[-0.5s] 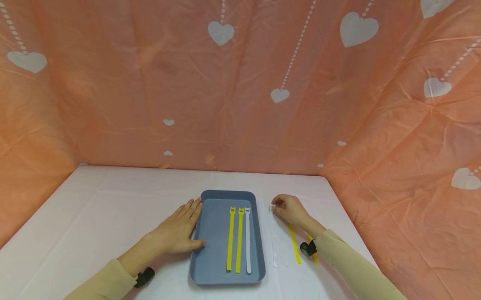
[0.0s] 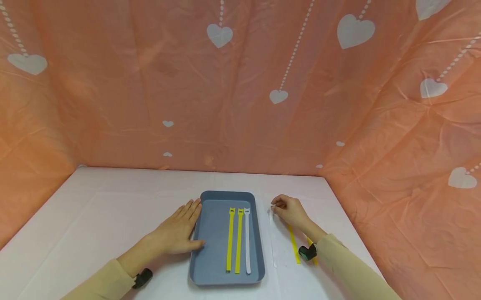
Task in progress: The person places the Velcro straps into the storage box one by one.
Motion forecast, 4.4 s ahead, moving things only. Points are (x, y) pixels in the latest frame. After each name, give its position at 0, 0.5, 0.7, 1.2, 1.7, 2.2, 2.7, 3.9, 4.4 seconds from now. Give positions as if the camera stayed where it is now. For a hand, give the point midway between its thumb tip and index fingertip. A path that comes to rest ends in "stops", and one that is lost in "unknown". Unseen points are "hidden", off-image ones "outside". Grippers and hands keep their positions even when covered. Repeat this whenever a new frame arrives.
white Velcro strap: (272, 237) (272, 237) (273, 237) (275, 234) (277, 227) (279, 211) (274, 206) (235, 221) (224, 231)
right hand: (269, 208) (270, 205) (271, 204) (274, 200) (276, 194) (277, 185) (272, 181) (232, 193) (219, 205)

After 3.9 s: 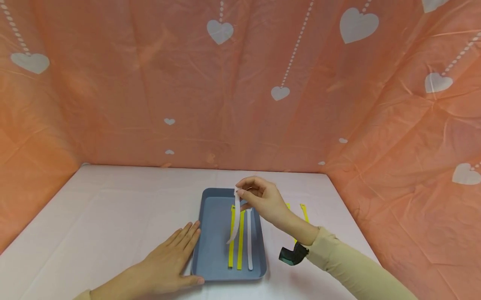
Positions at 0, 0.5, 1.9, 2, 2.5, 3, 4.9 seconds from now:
white Velcro strap: (237, 218) (226, 228) (227, 217) (227, 217) (223, 219) (222, 224) (223, 234)
right hand: (234, 191) (221, 203) (227, 185) (227, 185) (226, 185) (224, 193) (223, 204)

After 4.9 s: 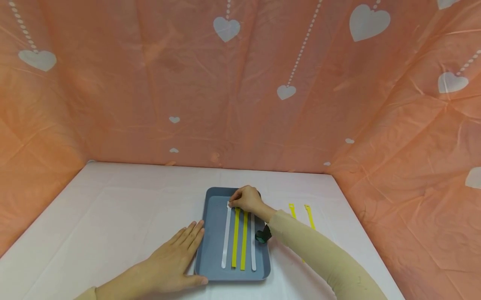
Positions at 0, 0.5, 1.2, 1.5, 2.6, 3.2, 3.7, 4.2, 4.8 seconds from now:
yellow Velcro strap: (294, 213) (294, 213) (294, 213) (294, 213) (294, 213) (294, 213) (299, 234) stops
right hand: (226, 204) (226, 204) (227, 199) (230, 194) (278, 195) (288, 203) (289, 206) stops

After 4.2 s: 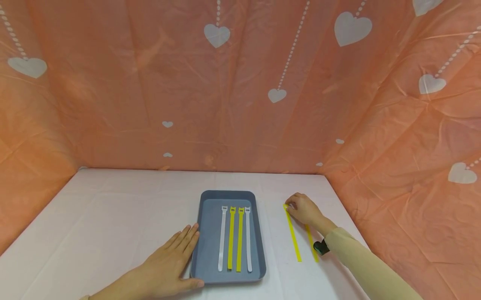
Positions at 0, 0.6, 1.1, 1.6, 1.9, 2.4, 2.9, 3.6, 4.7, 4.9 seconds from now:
yellow Velcro strap: (292, 233) (293, 234) (293, 236) (293, 235) (293, 234) (298, 237) (297, 236) hidden (254, 225) (246, 226)
right hand: (284, 208) (284, 207) (284, 206) (283, 205) (283, 204) (286, 202) (284, 196) (278, 188) (245, 188) (237, 191)

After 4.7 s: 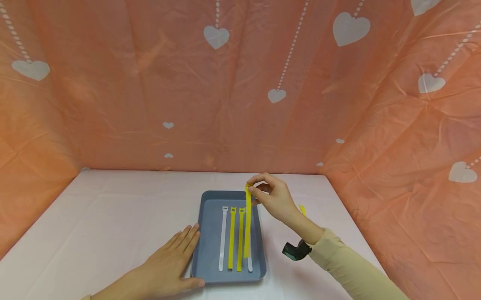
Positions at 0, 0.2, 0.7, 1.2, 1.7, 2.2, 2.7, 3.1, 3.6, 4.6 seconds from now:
yellow Velcro strap: (248, 220) (241, 223) (226, 228) (213, 232) (211, 235) (212, 236) stops
right hand: (245, 188) (237, 190) (222, 196) (211, 199) (210, 200) (210, 202) (211, 204) stops

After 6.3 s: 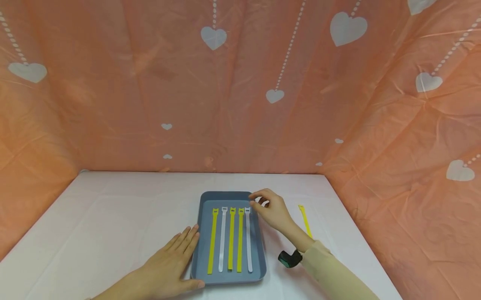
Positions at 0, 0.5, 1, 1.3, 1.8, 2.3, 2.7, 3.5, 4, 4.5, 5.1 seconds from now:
right hand: (247, 201) (265, 201) (283, 200) (292, 201) (300, 204) (299, 208) (299, 209) (300, 207) (298, 203) (292, 196) (280, 191)

